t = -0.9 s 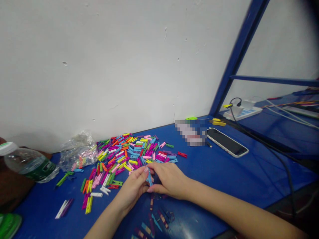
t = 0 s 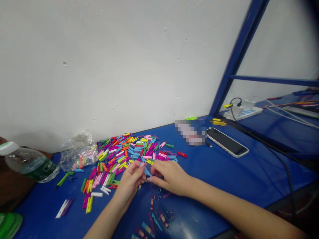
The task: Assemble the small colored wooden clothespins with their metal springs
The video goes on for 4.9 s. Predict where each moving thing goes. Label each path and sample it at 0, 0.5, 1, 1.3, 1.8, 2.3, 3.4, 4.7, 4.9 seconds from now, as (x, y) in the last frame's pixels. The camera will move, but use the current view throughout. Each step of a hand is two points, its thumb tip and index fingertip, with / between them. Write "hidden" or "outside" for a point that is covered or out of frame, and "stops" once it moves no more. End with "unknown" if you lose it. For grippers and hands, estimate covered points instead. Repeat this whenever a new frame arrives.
light blue wooden clothespin half: (147, 172) (148, 167) (152, 171) (152, 173) (152, 174) (150, 171) (150, 173) (139, 167) (139, 166)
light blue wooden clothespin half: (148, 173) (150, 167) (153, 171) (153, 173) (153, 173) (152, 170) (152, 173) (144, 180) (144, 175)
left hand: (145, 165)/(143, 170) (142, 170)/(141, 171) (147, 179)/(145, 183) (148, 180)/(147, 186) (149, 181)/(147, 187) (146, 175)/(145, 176) (149, 172)/(150, 176) (139, 164)/(140, 160) (140, 164)/(140, 163)
right hand: (149, 180)/(153, 176) (155, 167)/(154, 163) (154, 173)/(155, 165) (154, 172)/(153, 164) (154, 175)/(158, 179) (155, 172)/(151, 170) (157, 171)/(151, 170) (148, 183)/(146, 182) (151, 178)/(148, 175)

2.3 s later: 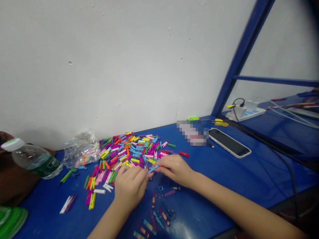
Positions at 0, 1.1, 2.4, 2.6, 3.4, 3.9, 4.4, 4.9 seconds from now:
light blue wooden clothespin half: (153, 169) (152, 171) (141, 165) (141, 165) (142, 163) (144, 166) (148, 168) (148, 167)
light blue wooden clothespin half: (155, 169) (154, 171) (146, 178) (146, 173) (157, 153) (155, 167) (155, 163) (156, 163)
left hand: (148, 174)/(147, 175) (151, 170)/(152, 174) (141, 162)/(142, 158) (142, 162)/(142, 161) (145, 165)/(145, 165) (148, 167)/(149, 166) (150, 171)/(150, 167) (150, 170)/(147, 167)
right hand: (157, 170)/(153, 168) (159, 169)/(153, 168) (150, 181)/(148, 180) (152, 176)/(150, 174) (159, 153)/(155, 153) (156, 163)/(153, 164) (155, 162)/(152, 156) (157, 163)/(157, 160)

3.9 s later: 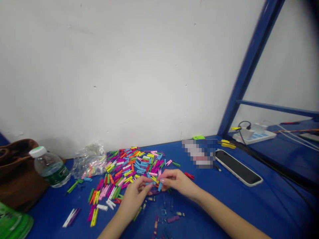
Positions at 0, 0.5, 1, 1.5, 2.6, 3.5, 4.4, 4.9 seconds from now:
light blue wooden clothespin half: (149, 184) (153, 186) (154, 185) (157, 187) (157, 192) (157, 187) (157, 192) (157, 192)
left hand: (153, 185)/(154, 185) (155, 190)/(156, 185) (155, 189)/(153, 185) (154, 189)/(156, 187) (159, 194)/(152, 184) (156, 192)/(154, 180) (158, 197)/(153, 182) (160, 196)/(151, 185)
right hand: (161, 182)/(158, 182) (161, 181)/(157, 174) (162, 181)/(162, 179) (161, 184)/(161, 180) (162, 191)/(160, 190) (164, 177)/(164, 177) (160, 189)/(158, 187) (161, 193)/(158, 192)

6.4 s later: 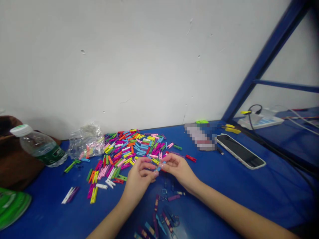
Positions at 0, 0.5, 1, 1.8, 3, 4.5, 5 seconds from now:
light blue wooden clothespin half: (159, 169) (158, 172) (158, 173) (158, 170) (157, 174) (156, 173) (157, 177)
light blue wooden clothespin half: (161, 166) (160, 171) (160, 172) (159, 171) (158, 175) (157, 175) (158, 178)
left hand: (160, 173)/(151, 163) (157, 174)/(153, 163) (157, 176)/(156, 165) (155, 166)/(150, 158) (156, 170)/(152, 169) (158, 170)/(157, 187) (158, 172)/(156, 187)
right hand: (160, 166)/(164, 163) (158, 175)/(164, 170) (158, 176)/(163, 171) (165, 167)/(163, 181) (160, 175)/(163, 187) (157, 179)/(161, 194) (157, 187)/(163, 193)

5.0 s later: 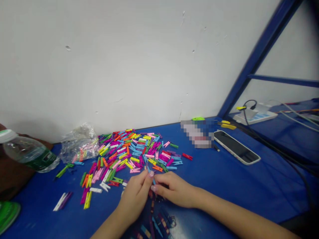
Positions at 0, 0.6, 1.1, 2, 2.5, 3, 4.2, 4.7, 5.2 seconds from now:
right hand: (153, 189)/(158, 195) (152, 192)/(156, 199) (152, 195)/(159, 207) (151, 196)/(162, 209) (150, 193)/(154, 206) (152, 190)/(152, 202) (149, 187)/(150, 197) (148, 198)/(156, 196) (152, 201)/(149, 168)

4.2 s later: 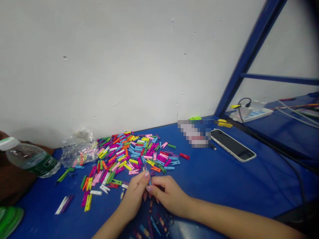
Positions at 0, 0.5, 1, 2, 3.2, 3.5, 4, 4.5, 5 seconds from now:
light blue wooden clothespin half: (149, 179) (149, 182) (149, 184) (154, 192) (148, 179) (148, 175) (148, 169) (149, 171) (150, 172)
light blue wooden clothespin half: (150, 181) (150, 182) (150, 185) (155, 192) (149, 180) (149, 175) (149, 170) (150, 171) (150, 174)
left hand: (149, 173)/(148, 189) (150, 173)/(147, 188) (151, 174)/(149, 190) (155, 178)/(159, 194) (147, 169)/(146, 172) (146, 169)/(146, 170) (144, 166)/(146, 167) (145, 166)/(146, 171) (146, 169)/(147, 173)
right hand: (147, 188)/(148, 198) (145, 198)/(154, 196) (149, 201)/(147, 169) (148, 212)/(155, 185) (151, 189)/(154, 183) (151, 179)/(155, 185) (154, 169)/(157, 180) (155, 173)/(159, 181) (157, 175)/(159, 183)

